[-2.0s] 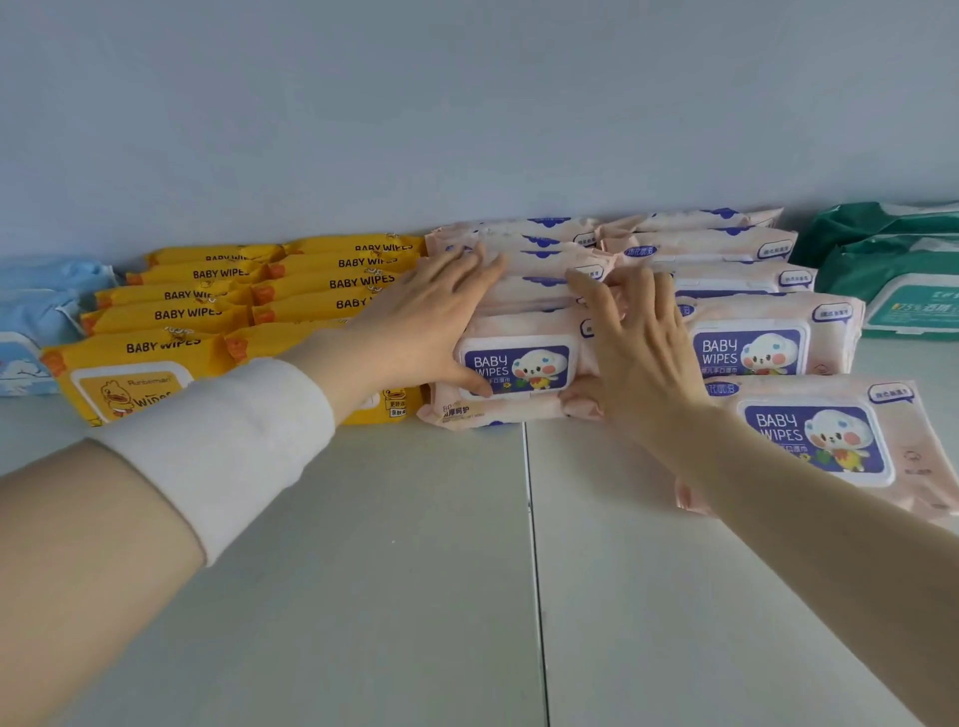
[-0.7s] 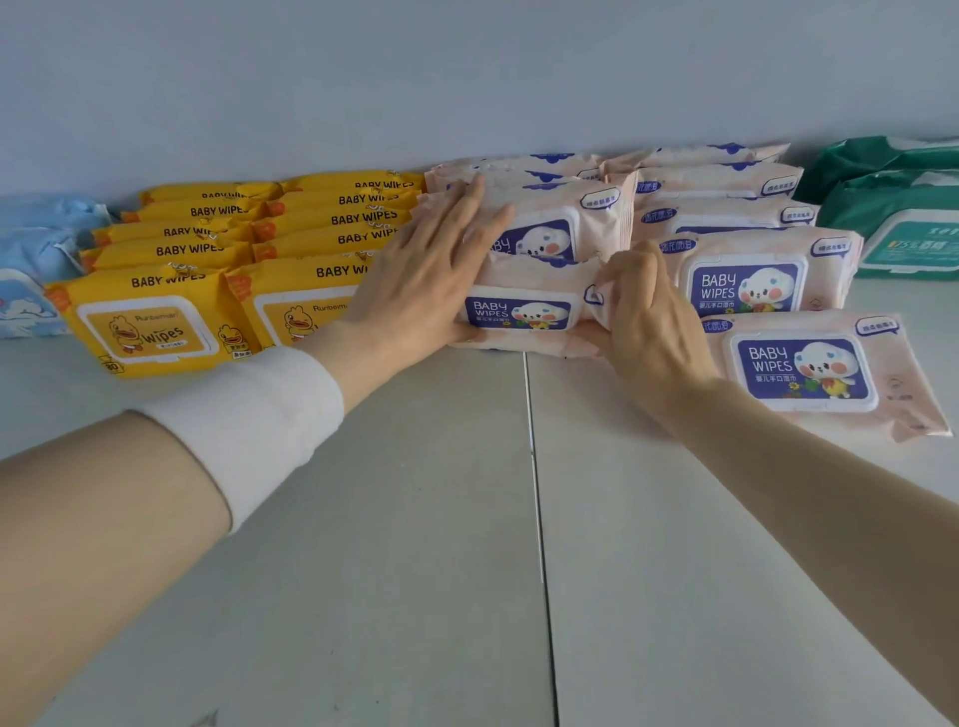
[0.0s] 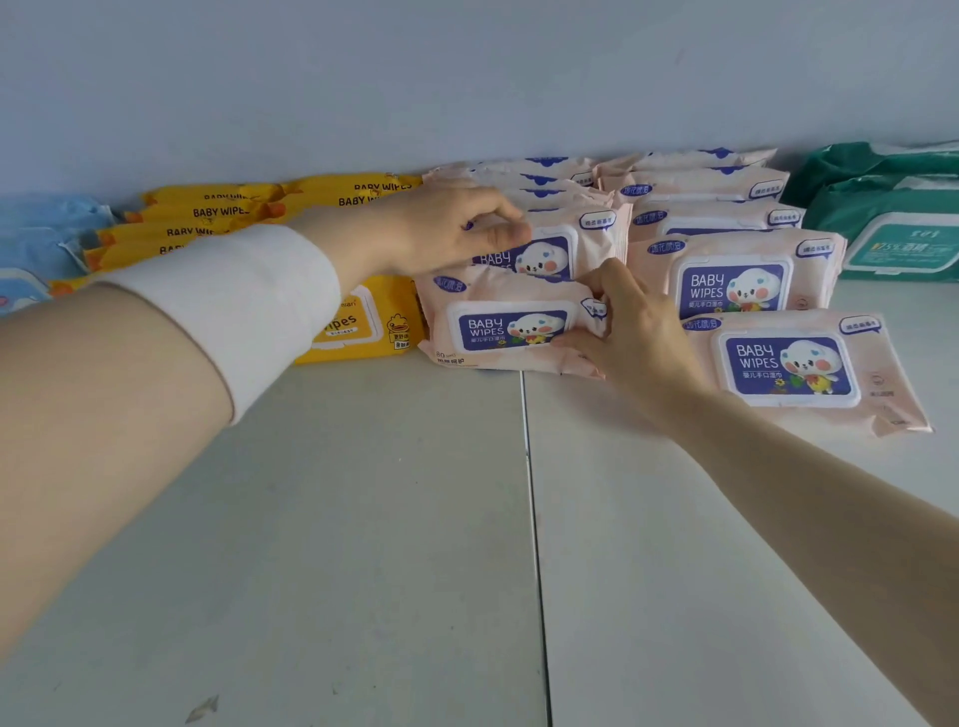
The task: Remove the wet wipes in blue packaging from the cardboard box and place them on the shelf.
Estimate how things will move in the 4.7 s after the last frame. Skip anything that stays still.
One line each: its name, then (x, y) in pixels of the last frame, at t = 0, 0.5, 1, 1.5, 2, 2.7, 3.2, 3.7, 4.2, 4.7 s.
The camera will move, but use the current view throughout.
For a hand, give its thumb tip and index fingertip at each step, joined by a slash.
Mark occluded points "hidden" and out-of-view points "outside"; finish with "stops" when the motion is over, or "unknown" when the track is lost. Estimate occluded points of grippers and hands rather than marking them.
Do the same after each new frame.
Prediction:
pink baby wipes pack: (512, 322) (504, 335) (509, 346) (522, 305) (512, 297) (513, 297) (493, 276) stops
pink baby wipes pack: (791, 369) (791, 369) (791, 369) (791, 369) (791, 369) (791, 369) (805, 384) (792, 361) (743, 319) (725, 301)
left hand: (532, 233)/(524, 217) (494, 268)/(503, 215) (511, 259)/(504, 224) (497, 332)/(521, 209) (473, 321)/(505, 202) (485, 298)/(506, 188) (710, 397)/(674, 320) (743, 365)/(673, 257) (682, 356)/(712, 204) (674, 331)/(691, 190)
right hand: (557, 331)/(582, 293) (554, 351)/(576, 313) (560, 371)/(580, 335) (555, 308)/(588, 263) (558, 307)/(613, 249) (565, 297)/(624, 206) (954, 376)/(934, 294) (808, 392)/(874, 274) (751, 353)/(839, 255) (732, 327)/(790, 265)

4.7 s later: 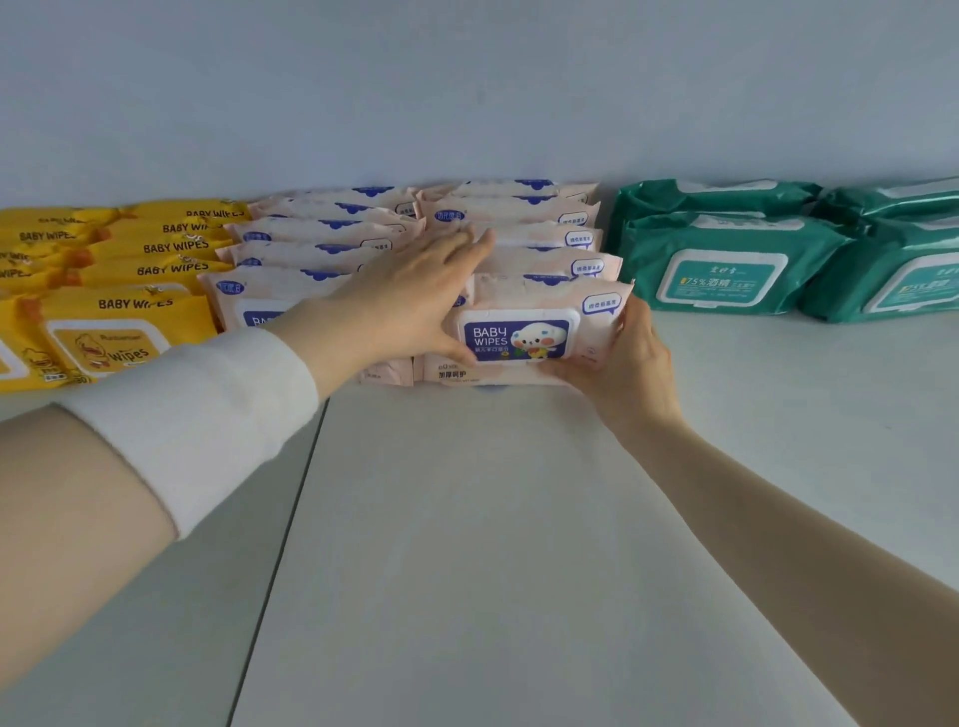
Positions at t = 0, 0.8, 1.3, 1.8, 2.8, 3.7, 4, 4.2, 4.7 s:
green wet wipes pack: (904, 274) (904, 274) (904, 274) (904, 274) (904, 274) (913, 259) (900, 263) (893, 259) outside
left hand: (474, 363)/(487, 224) (576, 289)/(569, 224) (727, 355)/(695, 308) (669, 274)/(676, 185) (804, 293)/(807, 241) (853, 272)/(877, 185) (849, 281)/(879, 187) (836, 277)/(869, 192) outside
right hand: (539, 359)/(600, 298) (664, 382)/(675, 315) (873, 367)/(890, 337) (753, 281)/(800, 278) (927, 383)/(901, 356) (916, 281)/outside (897, 286)/(945, 250) (887, 283)/(936, 253) outside

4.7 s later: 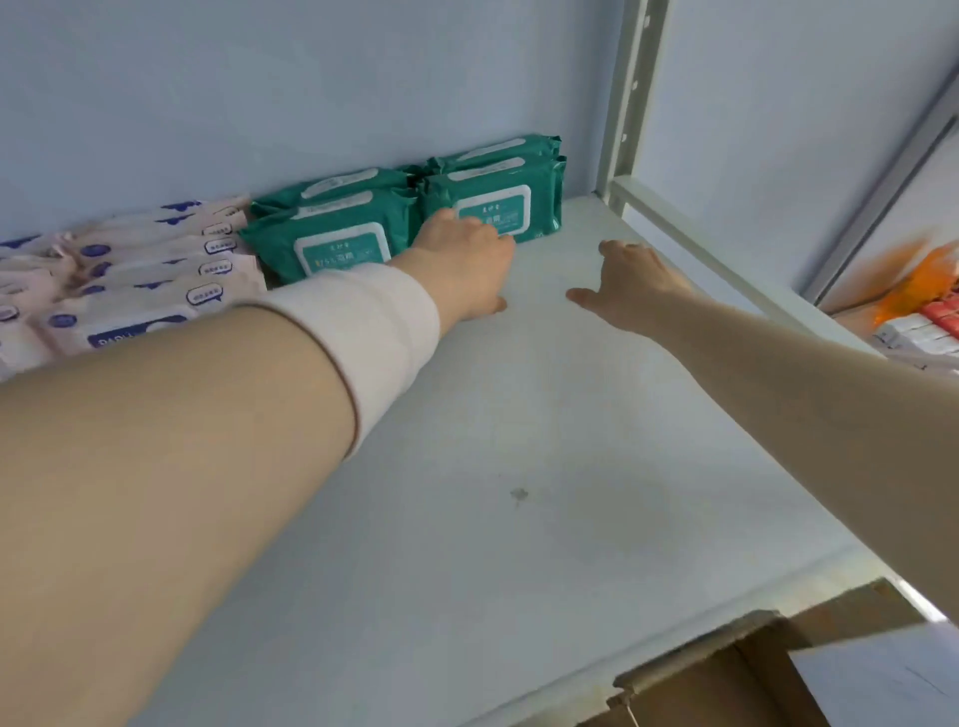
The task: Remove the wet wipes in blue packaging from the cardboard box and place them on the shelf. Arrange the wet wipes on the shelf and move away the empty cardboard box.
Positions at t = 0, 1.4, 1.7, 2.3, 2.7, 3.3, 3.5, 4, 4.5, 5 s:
cardboard box with paper label: (779, 675) outside outside outside outside outside outside outside hidden outside
left hand: (504, 296)/(496, 247) outside/(703, 666) (704, 665)/(685, 628) (702, 686)/(674, 677) outside outside outside unknown
right hand: (566, 283)/(604, 248) outside outside outside outside outside outside outside outside outside

